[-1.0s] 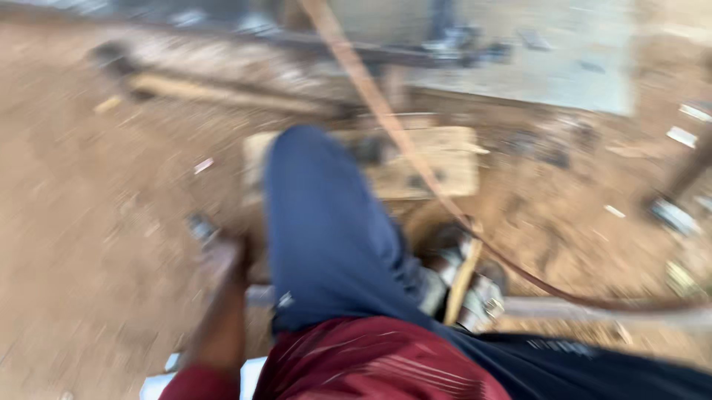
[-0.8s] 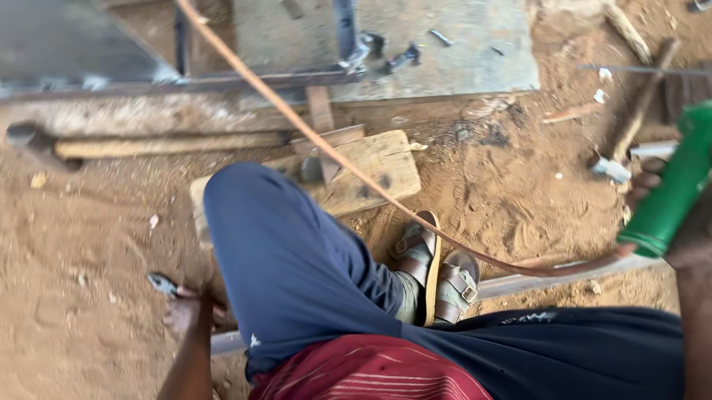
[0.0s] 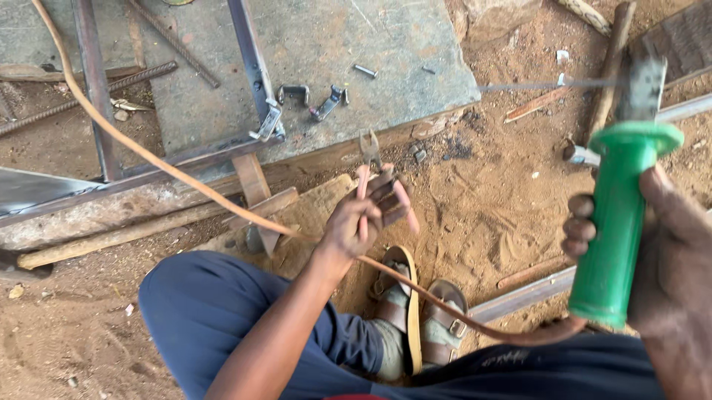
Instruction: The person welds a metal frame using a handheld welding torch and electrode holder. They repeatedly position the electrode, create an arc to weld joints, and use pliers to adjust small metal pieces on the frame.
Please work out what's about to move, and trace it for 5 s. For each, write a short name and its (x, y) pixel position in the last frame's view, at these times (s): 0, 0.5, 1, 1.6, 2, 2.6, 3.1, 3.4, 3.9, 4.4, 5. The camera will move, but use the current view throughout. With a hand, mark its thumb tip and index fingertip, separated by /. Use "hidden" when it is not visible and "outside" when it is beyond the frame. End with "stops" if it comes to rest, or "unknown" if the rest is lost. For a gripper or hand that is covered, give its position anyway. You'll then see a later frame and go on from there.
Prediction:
pink-handled pliers: (378, 178) (360, 131) (367, 127) (379, 155) (328, 175) (318, 165) (312, 161) (316, 168) (312, 160) (314, 143) (312, 158)
green electrode holder with rod and cable: (621, 200) (619, 201) (614, 201) (580, 172) (460, 163) (368, 148) (360, 144) (367, 141) (361, 132) (376, 106) (346, 122)
small shiny metal latch bracket: (268, 123) (268, 123) (268, 123) (268, 123) (268, 123) (266, 111) (261, 108) (260, 110) (259, 113) (260, 106) (260, 113)
left hand: (380, 206)/(396, 171) (362, 170)/(373, 136) (375, 164)/(382, 128) (395, 172)/(396, 167) (351, 192)/(340, 189) (342, 181)/(335, 177) (340, 174)/(330, 179) (350, 188)/(342, 173) (341, 176)/(330, 178) (349, 152)/(337, 158) (346, 171)/(337, 172)
right hand: (659, 175)/(605, 186) (646, 176)/(589, 183) (641, 173)/(587, 182) (605, 146)/(561, 154) (444, 178)/(458, 139) (360, 167)/(373, 99) (356, 159)/(365, 100) (360, 158)/(371, 94) (352, 130)/(357, 117) (369, 102)/(367, 91) (335, 135)/(355, 88)

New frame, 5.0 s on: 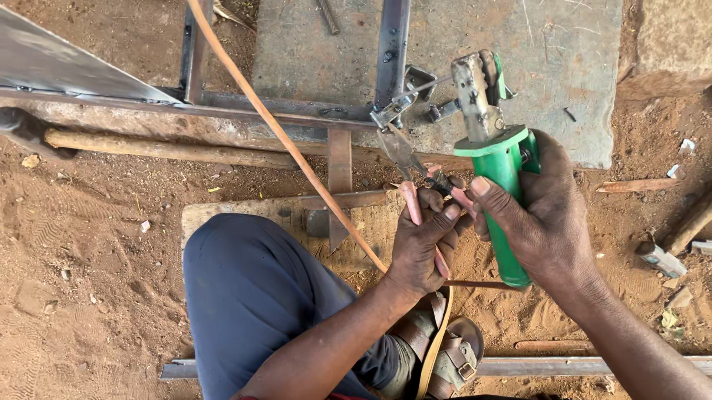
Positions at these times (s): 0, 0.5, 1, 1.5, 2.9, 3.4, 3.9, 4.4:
pink-handled pliers: (421, 178) (419, 176) (423, 180) (418, 180) (415, 187) (297, 91) (313, 109) (310, 116)
green electrode holder with rod and cable: (495, 169) (495, 174) (515, 173) (507, 175) (547, 180) (580, 217) (470, 236) (449, 240)
left hand: (454, 210)/(442, 205) (452, 207)/(440, 203) (449, 209)/(441, 187) (449, 210)/(435, 206) (450, 220)/(444, 211) (263, 125)/(274, 115) (285, 137)/(294, 130) (278, 142)/(296, 136)
right hand: (483, 183)/(520, 133) (479, 189)/(519, 137) (512, 162)/(502, 156) (504, 177)/(499, 160) (548, 173)/(538, 146) (579, 208)/(579, 177) (454, 240)/(494, 211) (431, 247)/(481, 217)

